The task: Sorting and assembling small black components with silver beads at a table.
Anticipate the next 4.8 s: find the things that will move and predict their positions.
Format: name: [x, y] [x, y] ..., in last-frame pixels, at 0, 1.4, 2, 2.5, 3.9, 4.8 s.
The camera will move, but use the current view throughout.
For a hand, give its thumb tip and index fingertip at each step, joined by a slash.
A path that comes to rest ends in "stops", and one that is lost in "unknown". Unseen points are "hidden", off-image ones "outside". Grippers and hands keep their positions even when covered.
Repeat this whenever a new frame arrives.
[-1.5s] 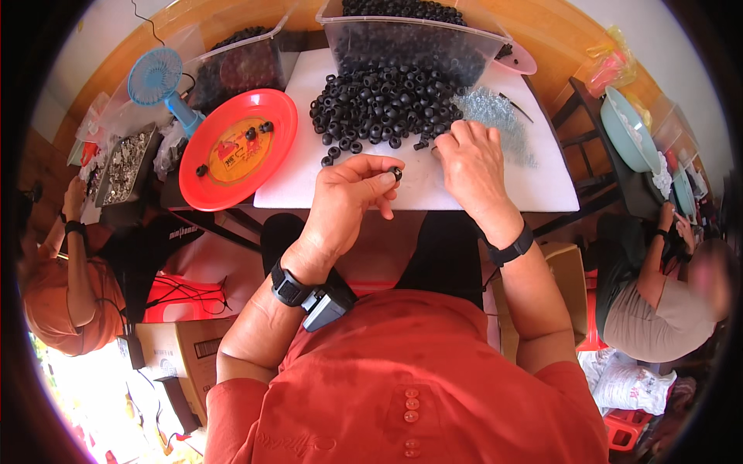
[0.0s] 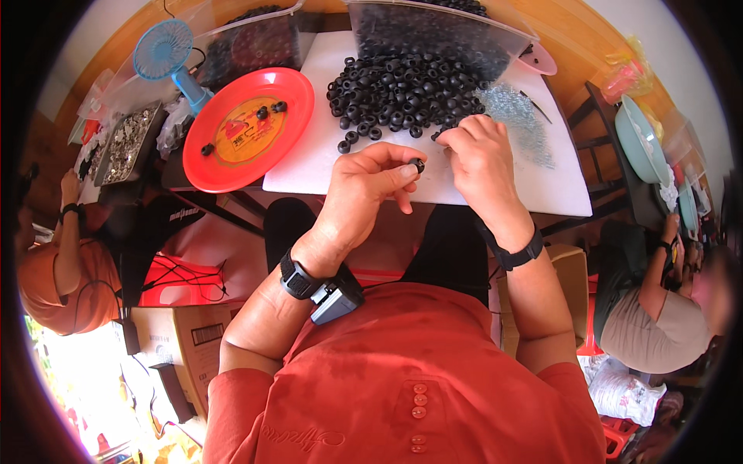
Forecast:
black round hollow bead: [417, 165] [417, 165] [432, 159] [427, 156] [432, 160] [432, 171]
left hand: [410, 166]/[419, 158] [413, 166]/[423, 158] [425, 159]/[434, 151] [422, 158]/[431, 152] [427, 158]/[433, 157] [432, 171]/[434, 168]
right hand: [456, 148]/[448, 144] [449, 145]/[451, 143] [452, 147]/[452, 145] [450, 147]/[451, 144] [439, 153]/[443, 152] [445, 171]/[450, 170]

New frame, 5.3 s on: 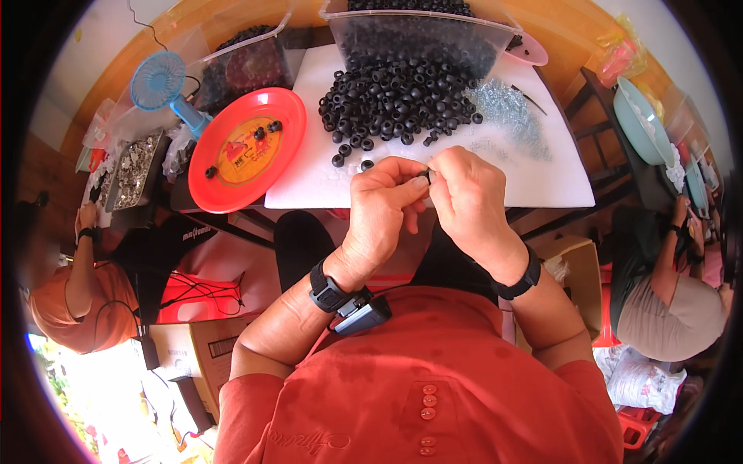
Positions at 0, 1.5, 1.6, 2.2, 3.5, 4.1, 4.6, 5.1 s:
black round hollow bead: [425, 175] [241, 130] [248, 136] [235, 147] stops
black round hollow bead: [367, 166] [367, 166] [367, 166] [367, 166] [417, 170] stops
left hand: [424, 176]/[426, 173] [244, 132]/[241, 129] [249, 134]/[245, 128] [352, 179]/[353, 164] [414, 178]/[420, 164] [418, 182]/[422, 168] [418, 182]/[418, 174] [417, 179]/[422, 168]
right hand: [434, 181]/[441, 178] [508, 149]/[512, 142] [504, 152]/[506, 146] [468, 177]/[467, 177] [433, 163]/[439, 161] [433, 160]/[440, 160] [428, 179]/[423, 171] [451, 145]/[441, 137]

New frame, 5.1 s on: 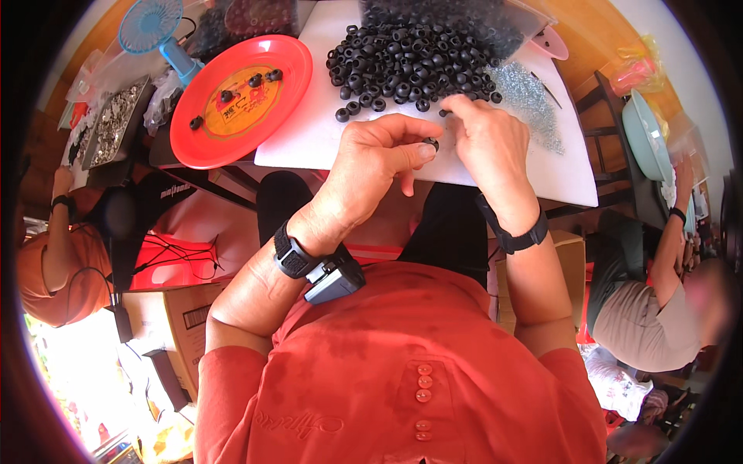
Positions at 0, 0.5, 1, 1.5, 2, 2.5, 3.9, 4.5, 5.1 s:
black round hollow bead: [431, 144] [431, 145] [429, 145] [425, 144] [444, 134] [444, 137] stops
small black plastic insert: [443, 113] [449, 119] [457, 131] [457, 130] [457, 129] [457, 128] [448, 134] stops
left hand: [430, 150]/[436, 139] [430, 151]/[437, 137] [426, 149]/[433, 139] [422, 146]/[430, 136] [439, 135]/[449, 126] [438, 137]/[445, 130] [439, 137]/[444, 132] [441, 145]/[441, 139] [439, 144]/[441, 140]
right hand: [466, 120]/[456, 111] [463, 123]/[462, 119] [468, 135]/[468, 133] [460, 134]/[461, 134] [477, 138]/[473, 129] [462, 134]/[467, 124] [455, 125]/[460, 127] [455, 136]/[457, 134] [459, 141]/[457, 137]

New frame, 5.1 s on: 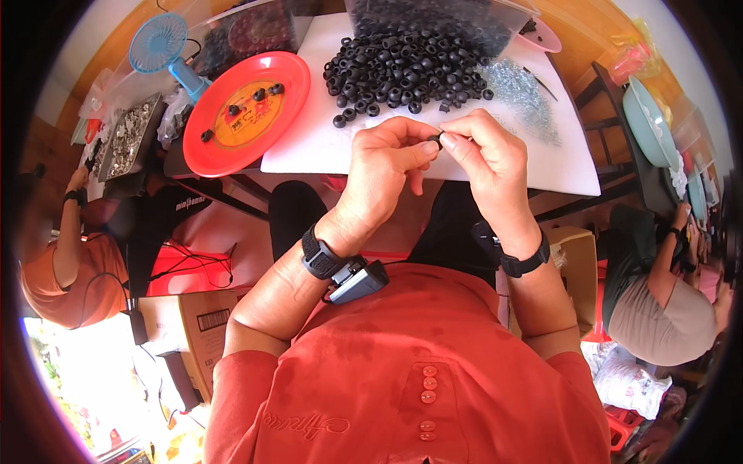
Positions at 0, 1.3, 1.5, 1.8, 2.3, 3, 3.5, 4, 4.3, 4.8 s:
black round hollow bead: [437, 140] [432, 141] [433, 139] [433, 141] hidden hidden hidden [436, 147] [403, 135] [315, 118]
left hand: [432, 143]/[435, 139] [428, 143]/[431, 138] [429, 141]/[431, 136] [428, 142]/[431, 137] [415, 148]/[419, 142] [400, 130]/[404, 133] [420, 135]/[426, 131] [430, 140]/[433, 151] [393, 132]/[397, 139] [369, 119]/[375, 95]
right hand: [450, 138]/[448, 134] [443, 139]/[445, 134] [444, 136]/[446, 132] [448, 141]/[447, 136] [434, 147]/[437, 144] [401, 142]/[414, 133] [424, 139]/[440, 137] [424, 147]/[442, 143] [425, 159]/[435, 138] [516, 129]/[523, 130]

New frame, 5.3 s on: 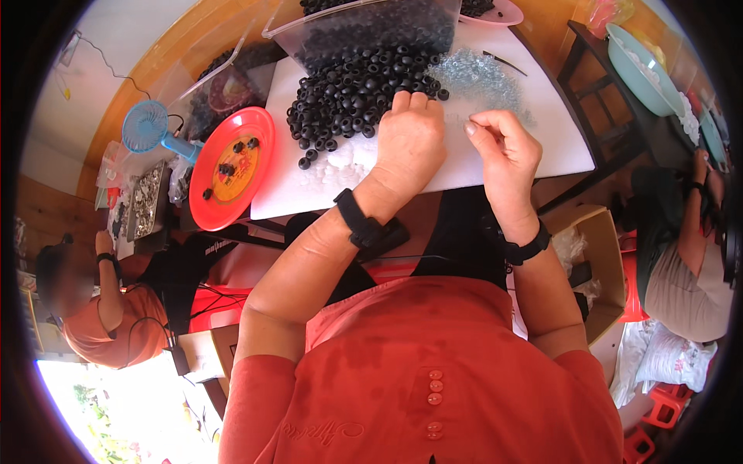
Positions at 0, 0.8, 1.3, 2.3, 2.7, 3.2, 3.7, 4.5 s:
black round hollow bead: [304, 164] [304, 164] [304, 164] [304, 164] [317, 163] [372, 173] [365, 167] [357, 159]
tiny silver spring: [470, 122] [407, 130] [403, 138] [394, 156] [396, 159] [380, 165] hidden hidden
left hand: [435, 127]/[433, 122] [402, 139]/[400, 132] [396, 138]/[397, 129] [307, 165]/[298, 161] [322, 171]/[316, 162] [367, 175]/[371, 165] [361, 170]/[368, 164] [357, 164]/[365, 151]
right hand: [470, 125]/[476, 126] [410, 128]/[405, 116] [426, 131]/[422, 111] [399, 159]/[399, 153] [403, 159]/[404, 155] [387, 162]/[387, 161] [375, 191]/[363, 174] [420, 118]/[416, 114]

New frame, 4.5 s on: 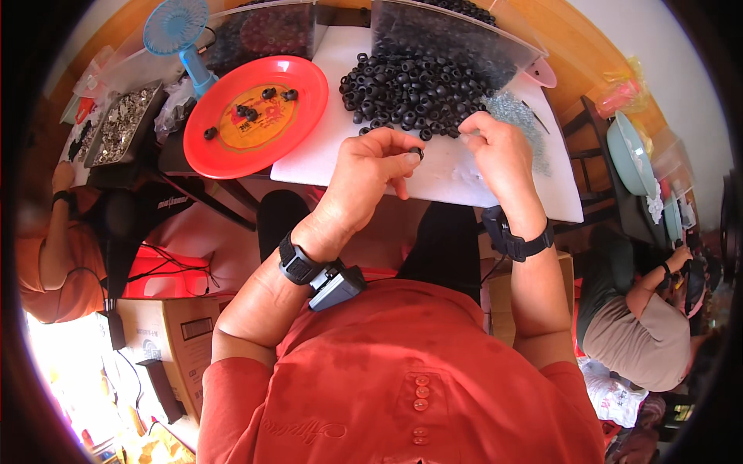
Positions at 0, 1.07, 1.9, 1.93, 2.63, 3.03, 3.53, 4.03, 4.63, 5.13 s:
black round hollow bead: [416, 153] [422, 158] [438, 164] [442, 165] [440, 161] [449, 159] [439, 156] stops
small black plastic insert: hidden [445, 142] hidden hidden hidden [447, 146] [427, 144] [436, 147] [445, 145] [441, 149]
left hand: [414, 158]/[421, 149] [416, 162]/[420, 152] [400, 159]/[407, 149] [401, 159]/[408, 148] [408, 155]/[417, 144] [423, 154]/[432, 148] [422, 153]/[431, 149] [428, 155]/[434, 152] stops
right hand: [467, 137]/[464, 133] [454, 141]/[451, 139] [435, 140]/[437, 140] [435, 141]/[437, 141] [447, 157]/[447, 155] [456, 146]/[460, 144] [432, 145]/[436, 144] [445, 144]/[451, 144] [455, 144]/[460, 145] [450, 154]/[451, 150]

